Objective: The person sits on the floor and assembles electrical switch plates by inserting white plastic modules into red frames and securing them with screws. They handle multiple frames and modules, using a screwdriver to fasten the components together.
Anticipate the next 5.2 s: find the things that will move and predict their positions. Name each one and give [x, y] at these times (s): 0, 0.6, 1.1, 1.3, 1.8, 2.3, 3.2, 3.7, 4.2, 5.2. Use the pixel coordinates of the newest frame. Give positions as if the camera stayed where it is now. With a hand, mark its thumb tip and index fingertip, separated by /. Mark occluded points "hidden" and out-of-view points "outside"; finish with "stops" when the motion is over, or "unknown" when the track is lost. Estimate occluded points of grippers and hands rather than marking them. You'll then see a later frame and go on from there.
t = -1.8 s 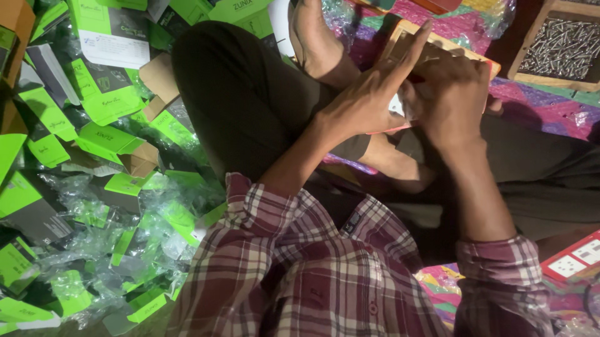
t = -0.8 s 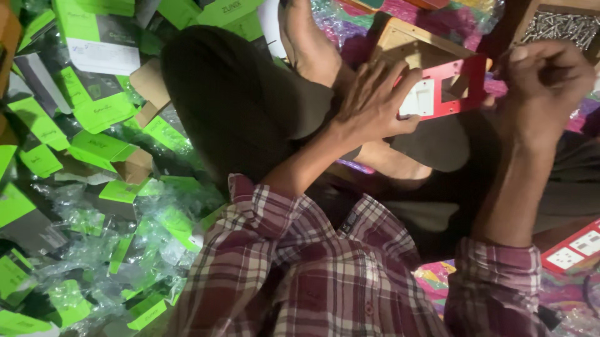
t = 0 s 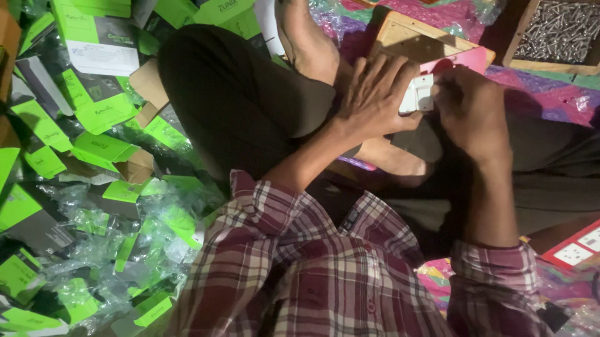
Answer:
red switch plate with white modules: [431, 88] [429, 87] [429, 88] [427, 86] [424, 81] [425, 86] [420, 88] stops
right hand: [438, 90]/[441, 80] [438, 89]/[439, 79] [438, 96]/[435, 91] [439, 92]/[434, 86] [435, 98]/[432, 92] [432, 82]/[433, 79] [418, 79]/[431, 65] [415, 76]/[432, 68] [418, 76]/[436, 56] [418, 74]/[441, 61]

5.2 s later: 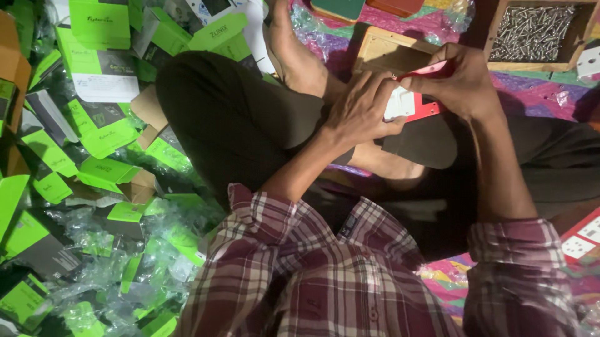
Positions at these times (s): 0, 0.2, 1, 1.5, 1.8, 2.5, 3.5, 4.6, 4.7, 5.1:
red switch plate with white modules: [407, 98] [407, 98] [394, 96] [386, 96] [385, 97] [386, 98] [403, 91] [402, 98] stops
left hand: [400, 116]/[391, 84] [401, 115]/[394, 85] [394, 115]/[388, 84] [388, 116]/[379, 82] [388, 117]/[379, 80] [387, 112]/[377, 84] [393, 112]/[384, 85] [398, 114]/[390, 80] [399, 114]/[392, 81] [401, 118]/[393, 82]
right hand: [406, 84]/[427, 70] [407, 88]/[422, 71] [396, 77]/[410, 68] [394, 89]/[394, 77] [390, 88]/[398, 76] [382, 91]/[392, 79] [511, 34]/[517, 32] [407, 94]/[404, 78] [407, 95]/[403, 78] [407, 91]/[410, 77]

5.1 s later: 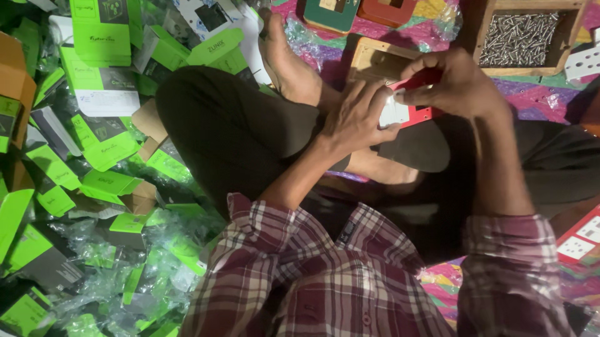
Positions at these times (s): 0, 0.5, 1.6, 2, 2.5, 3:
red switch plate with white modules: [401, 107] [401, 101] [363, 66] [361, 56] [376, 64] [382, 68]
left hand: [397, 125]/[388, 90] [390, 127]/[395, 83] [361, 71]/[365, 53] [347, 55]/[367, 54] [364, 64]/[382, 69] [370, 72]/[381, 70]
right hand: [402, 98]/[405, 84] [407, 68]/[411, 62] outside [401, 64]/[404, 60] [393, 68]/[398, 60] [394, 68]/[400, 66]

